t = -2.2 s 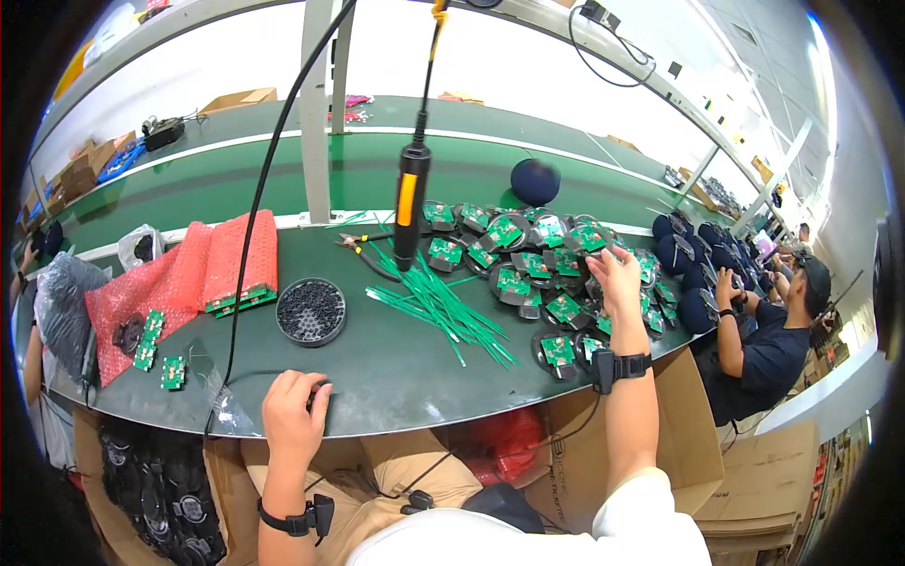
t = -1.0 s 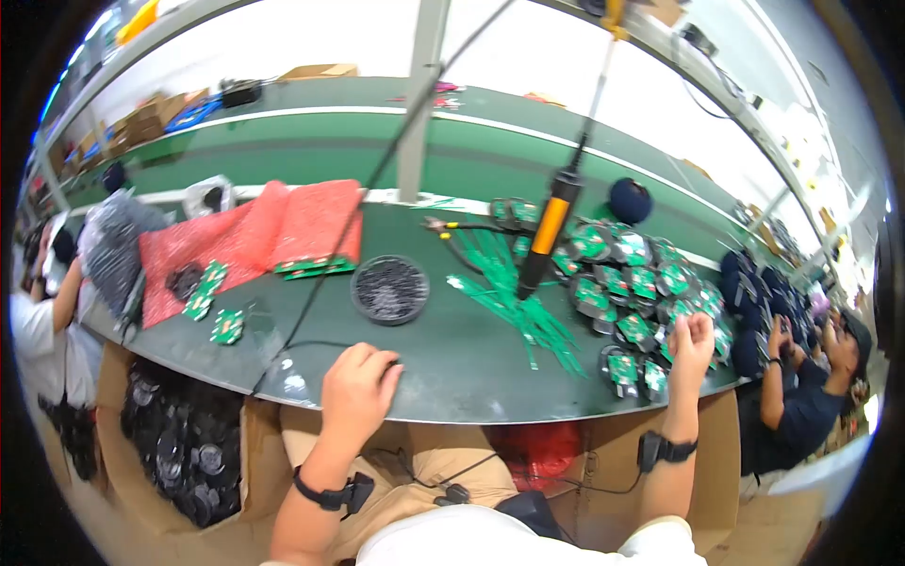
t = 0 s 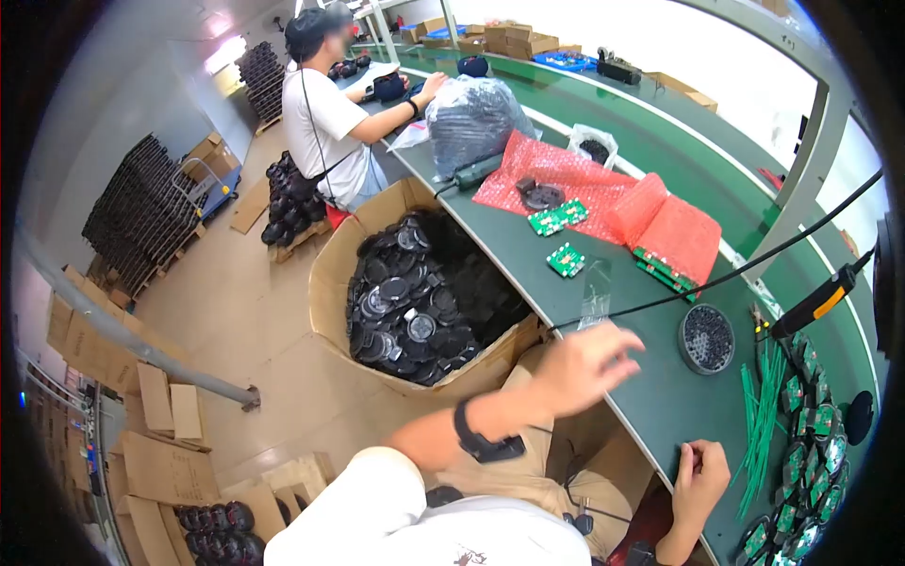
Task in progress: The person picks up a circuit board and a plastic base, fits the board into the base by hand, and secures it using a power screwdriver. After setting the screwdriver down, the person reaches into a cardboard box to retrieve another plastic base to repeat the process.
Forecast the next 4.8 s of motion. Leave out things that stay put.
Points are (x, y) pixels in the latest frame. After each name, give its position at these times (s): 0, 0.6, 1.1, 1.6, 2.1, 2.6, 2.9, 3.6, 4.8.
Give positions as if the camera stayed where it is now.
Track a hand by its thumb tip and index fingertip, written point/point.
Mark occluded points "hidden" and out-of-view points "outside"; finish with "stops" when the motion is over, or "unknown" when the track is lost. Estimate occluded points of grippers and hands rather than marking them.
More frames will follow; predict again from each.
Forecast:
small green circuit board: (566, 260) (566, 260) (566, 260) (566, 260) (566, 260) (566, 260) (566, 260) (566, 260) (662, 383)
round black plastic base: hidden hidden hidden hidden hidden (513, 258) (596, 239) (659, 352) (680, 418)
round black plastic base: hidden hidden hidden hidden hidden (521, 227) (601, 259) (597, 235) (597, 235)
left hand: (627, 365)/(630, 344) (398, 292)/(386, 280) (407, 302)/(394, 275) (467, 303)/(458, 280) (455, 296)/(443, 285) (510, 250)/(504, 235) (594, 226)/(592, 221) (635, 340)/(640, 324) (650, 408)/(665, 360)
right hand: (688, 449)/(692, 451) (693, 449)/(693, 453) (685, 433)/(690, 442) (688, 435)/(690, 442) (690, 446)/(693, 452) (686, 448)/(692, 451) (687, 450)/(692, 453) (683, 447)/(695, 441) (663, 451)/(685, 432)

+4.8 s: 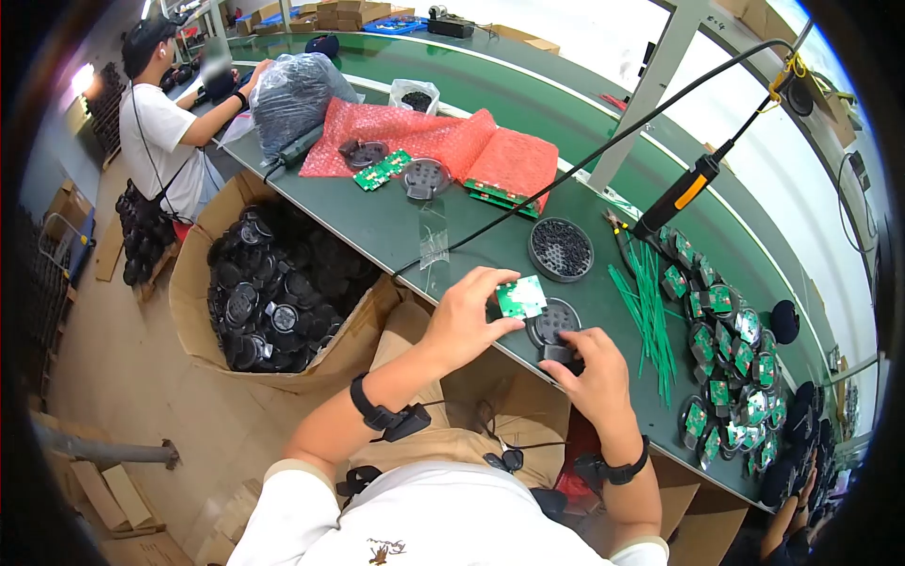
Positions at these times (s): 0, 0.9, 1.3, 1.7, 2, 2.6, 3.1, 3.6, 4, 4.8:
small green circuit board: (520, 297) (561, 309) (567, 313) (560, 325) (563, 327) hidden hidden hidden hidden hidden
round black plastic base: (553, 327) (554, 341) (554, 341) (561, 325) (561, 327) (560, 311) stops
left hand: (516, 324)/(516, 274) (562, 336)/(569, 285) (552, 357)/(563, 272) (536, 370)/(552, 304) (545, 367)/(558, 317) (550, 326)/(553, 297) (546, 315)/(553, 291) stops
right hand: (549, 363)/(565, 339) (576, 332)/(581, 306) (574, 342)/(584, 308) (570, 350)/(574, 320) (574, 350)/(571, 326) (570, 329)/(569, 303) (565, 324)/(565, 296) (567, 326)/(565, 300) (575, 315)/(566, 306) (574, 313)/(566, 307)

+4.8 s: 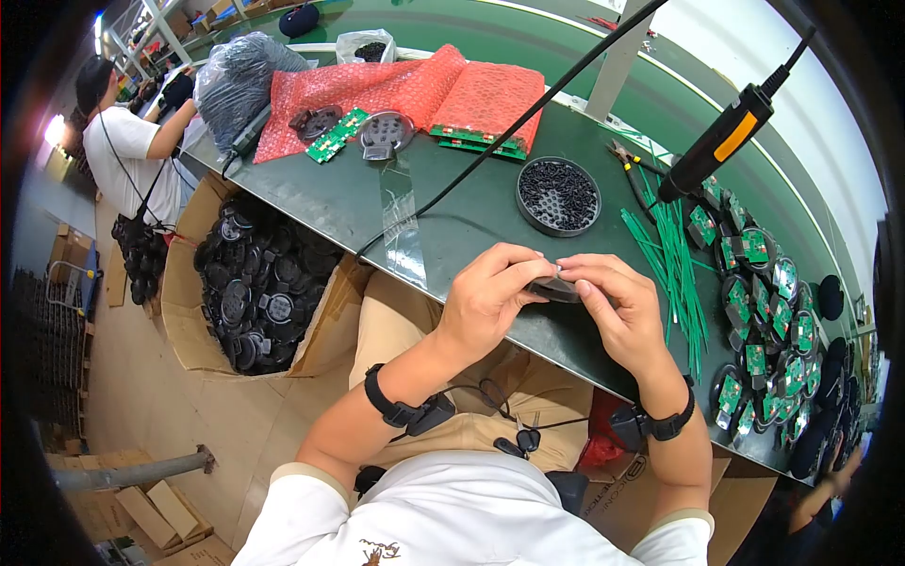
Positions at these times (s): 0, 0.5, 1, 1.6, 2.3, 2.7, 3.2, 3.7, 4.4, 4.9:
small green circuit board: hidden hidden (551, 270) (556, 275) (554, 271) (539, 282) (552, 298) (552, 299) (554, 300) (559, 306)
left hand: (536, 290)/(550, 265) (532, 287)/(551, 267) (534, 287)/(547, 268) (548, 303)/(547, 274) (548, 306)/(547, 276) (532, 338)/(539, 296) (542, 349)/(545, 301) (542, 350)/(545, 305) (539, 355)/(546, 308) (540, 359)/(550, 314)
right hand: (577, 284)/(567, 276) (576, 288)/(565, 279) (560, 312)/(566, 283) (564, 308)/(571, 284) (563, 309)/(568, 283) (563, 324)/(560, 301) (572, 290)/(570, 277) (569, 292)/(570, 281) (573, 291)/(570, 278) (574, 280)/(571, 264)

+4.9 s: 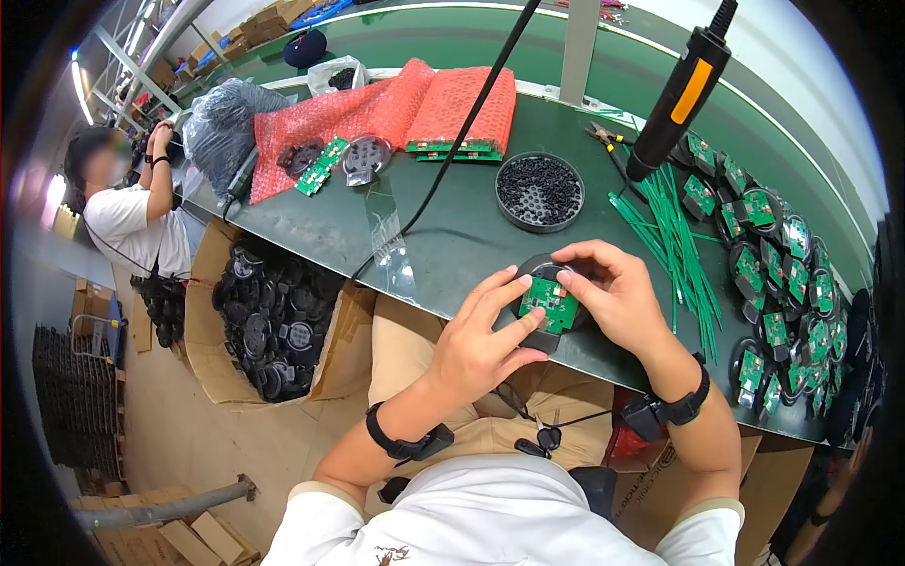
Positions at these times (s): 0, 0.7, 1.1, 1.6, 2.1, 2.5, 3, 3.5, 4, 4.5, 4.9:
right hand: (561, 276)/(556, 260) (558, 280)/(560, 276) stops

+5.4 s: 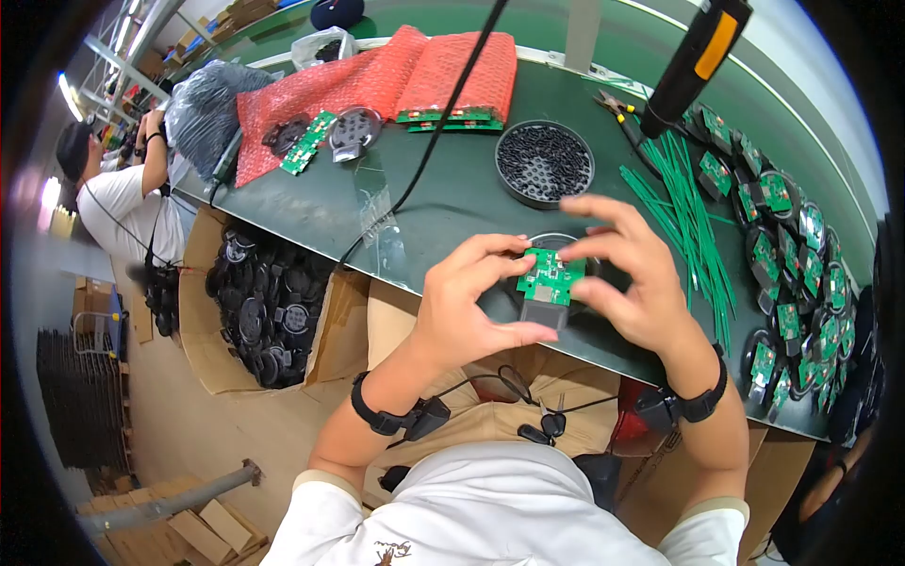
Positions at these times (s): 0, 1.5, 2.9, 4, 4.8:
black and orange power screwdriver: (696, 64) (696, 64) (696, 64) (709, 130) (691, 132)
small green circuit board: (550, 276) (546, 257) (571, 283) stops
round black plastic base: (549, 280) (549, 271) (570, 283) (564, 287) (564, 287)
left hand: (548, 335)/(532, 263) (540, 296)/(533, 254) (544, 176)/(546, 164) (529, 217)/(534, 207) (541, 253)/(552, 235)
right hand: (567, 287)/(570, 255) (571, 300)/(568, 269) (579, 270)/(584, 259) (684, 152)/(692, 73) (618, 110)/(629, 96)

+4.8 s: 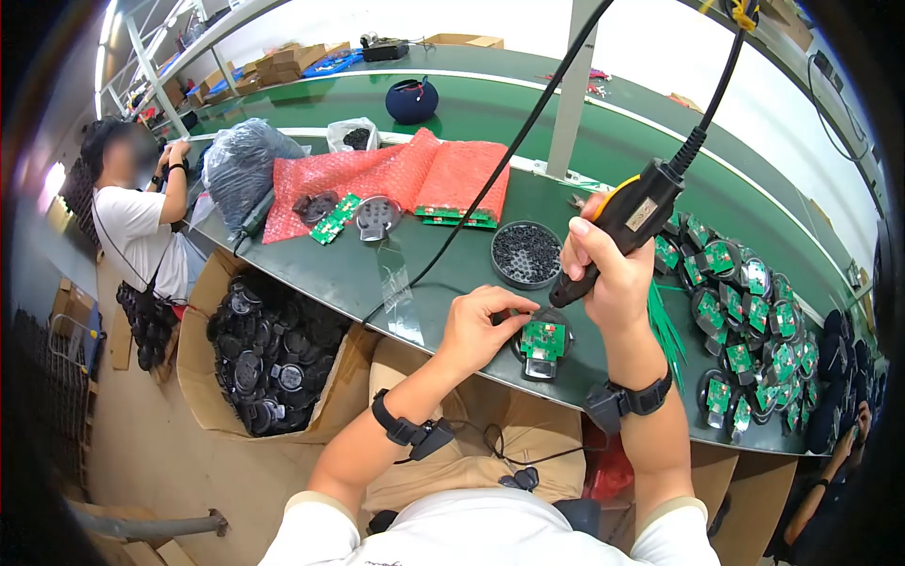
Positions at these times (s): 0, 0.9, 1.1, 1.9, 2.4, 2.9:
black and orange power screwdriver: (622, 226) (629, 237) (629, 237) (640, 235) (621, 237) (616, 236)
left hand: (524, 319)/(532, 305) (528, 327)/(535, 312) (530, 327)/(537, 311) (533, 384)/(527, 327) (547, 375)/(537, 329) (548, 375)/(536, 331)
right hand: (573, 220)/(581, 210) (577, 233)/(587, 210) (577, 234)/(587, 212) (589, 228)/(598, 208) (568, 235)/(581, 218) (562, 236)/(575, 219)

